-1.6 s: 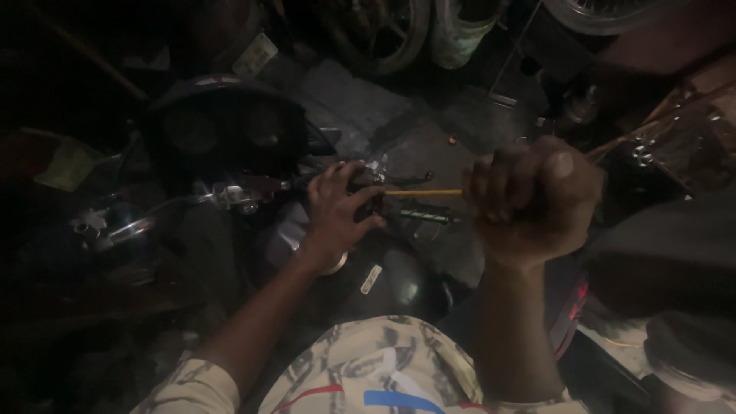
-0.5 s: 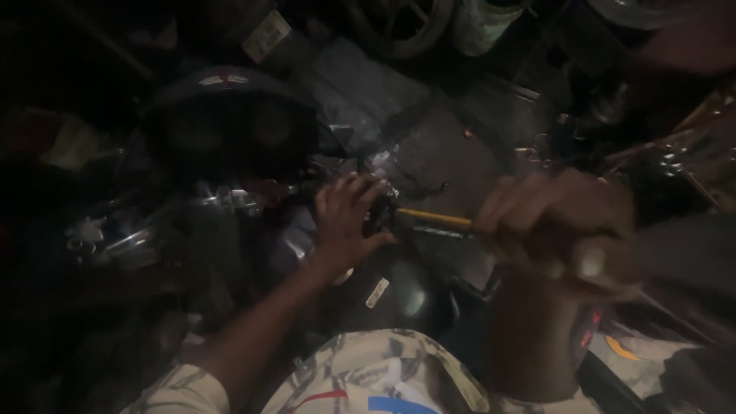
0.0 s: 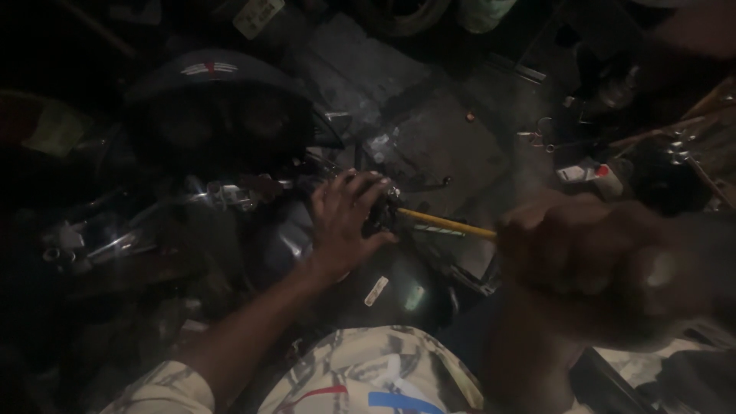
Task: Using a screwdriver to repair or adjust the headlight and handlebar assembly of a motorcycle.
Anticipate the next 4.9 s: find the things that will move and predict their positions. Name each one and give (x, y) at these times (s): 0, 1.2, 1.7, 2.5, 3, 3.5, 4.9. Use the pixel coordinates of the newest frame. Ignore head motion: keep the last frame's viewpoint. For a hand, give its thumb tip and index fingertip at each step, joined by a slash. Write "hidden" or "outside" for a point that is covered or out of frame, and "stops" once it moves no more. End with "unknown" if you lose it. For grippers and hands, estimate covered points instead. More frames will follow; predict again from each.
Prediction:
screwdriver with yellow shaft and green handle: (485, 233) (482, 230) (473, 233) (481, 287) (468, 271) (450, 260) (499, 276)
left hand: (395, 244)/(383, 183) (396, 238)/(383, 179) (394, 238)/(384, 185) (392, 236)/(392, 218) (392, 233)/(392, 219) (387, 235)/(389, 202) (389, 224)/(383, 191)
right hand: (672, 261)/(601, 293) (607, 254)/(564, 244) (639, 296)/(582, 261) (631, 265)/(554, 248) (594, 276)/(533, 255) (577, 253)/(534, 271) (590, 316)/(567, 300)

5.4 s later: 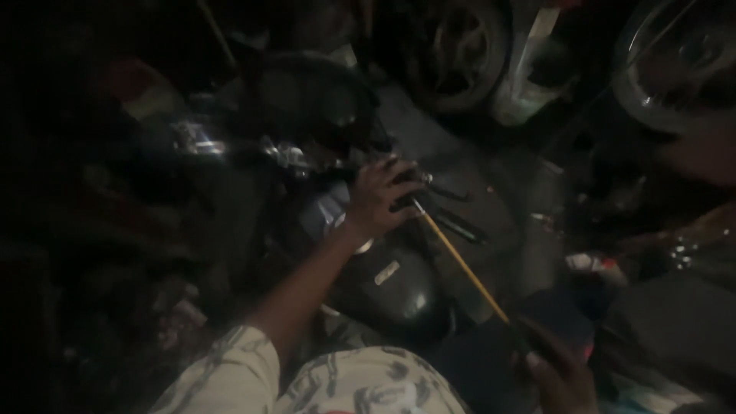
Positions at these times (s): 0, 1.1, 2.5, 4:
screwdriver with yellow shaft and green handle: (481, 289) (355, 152) (335, 153) (348, 131)
left hand: (419, 216)/(420, 183) (336, 93)/(320, 80) (337, 97)/(320, 84) (324, 104)/(309, 86)
right hand: (532, 353)/(526, 328) (363, 195)/(369, 167) (330, 217)/(336, 164) (356, 161)/(358, 143)

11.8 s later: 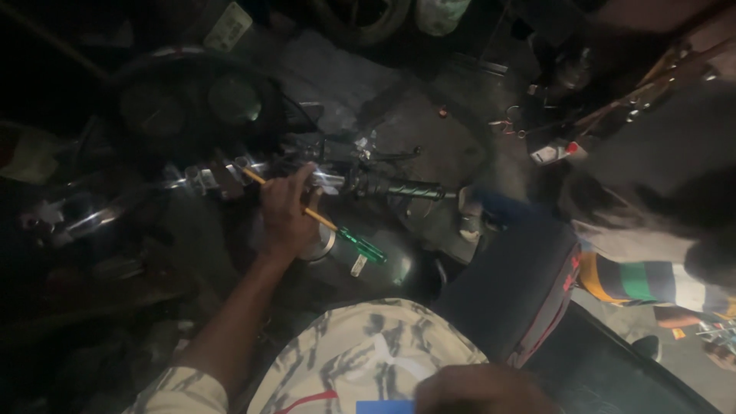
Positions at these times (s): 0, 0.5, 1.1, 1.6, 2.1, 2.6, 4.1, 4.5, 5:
screwdriver with yellow shaft and green handle: (320, 219) (322, 221) (321, 225) (413, 259) (447, 266) (443, 266) hidden hidden (389, 201)
left hand: (320, 194)/(312, 165) (319, 197)/(310, 170) (319, 201)/(313, 176) (398, 259)/(408, 242) (432, 267)/(432, 242) (433, 267)/(435, 242) (487, 217)/(481, 185) (462, 247)/(488, 194) (497, 218)/(483, 177)

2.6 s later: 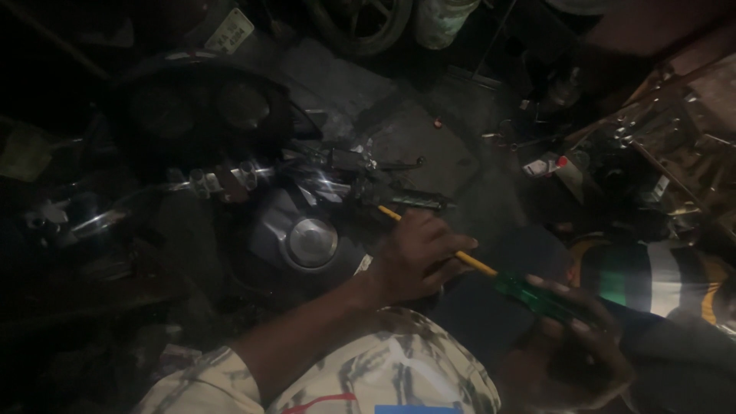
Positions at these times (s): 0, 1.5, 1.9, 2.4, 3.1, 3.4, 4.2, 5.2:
screwdriver with yellow shaft and green handle: (483, 268) hidden hidden (452, 201) (481, 205) (497, 207) (478, 248) (479, 209)
left hand: (467, 270)/(471, 246) (535, 220)/(530, 190) (508, 248)/(533, 199) (544, 221)/(533, 182) (514, 217)/(517, 169) (402, 223)/(406, 163) (388, 206)/(385, 158) (387, 214)/(387, 174)
right hand: (556, 300)/(586, 318) (531, 200)/(498, 162) (546, 164)/(514, 150) (579, 179)/(551, 138) (573, 154)/(526, 128) (582, 195)/(550, 167) (580, 335)/(561, 290) (592, 213)/(537, 194)

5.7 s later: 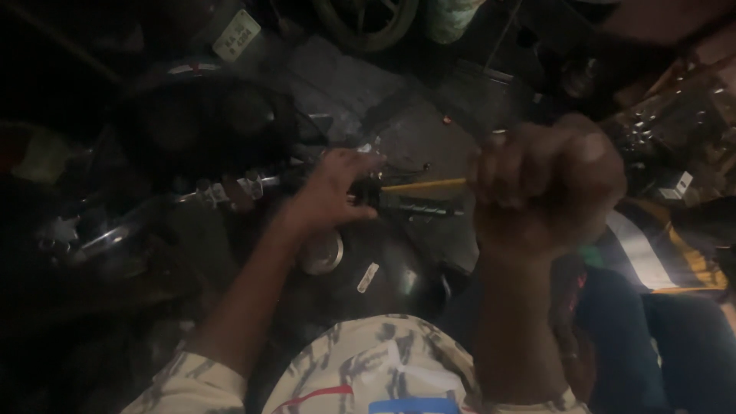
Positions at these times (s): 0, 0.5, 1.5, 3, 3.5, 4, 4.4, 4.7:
screwdriver with yellow shaft and green handle: (458, 182) (473, 177) (445, 187) (466, 177) (512, 235) (456, 233) (453, 236) (456, 230)
left hand: (371, 219)/(381, 158) (375, 219)/(384, 164) (368, 217)/(374, 159) (364, 209)/(371, 155) (407, 213)/(407, 154) (414, 198)/(428, 164) (418, 215)/(440, 156) (432, 214)/(456, 169)
right hand: (594, 155)/(537, 198) (635, 144)/(564, 170) (539, 163)/(490, 180) (607, 147)/(551, 164) (529, 204)/(522, 205) (455, 191)/(453, 200) (448, 201)/(444, 209) (453, 203)/(448, 207)

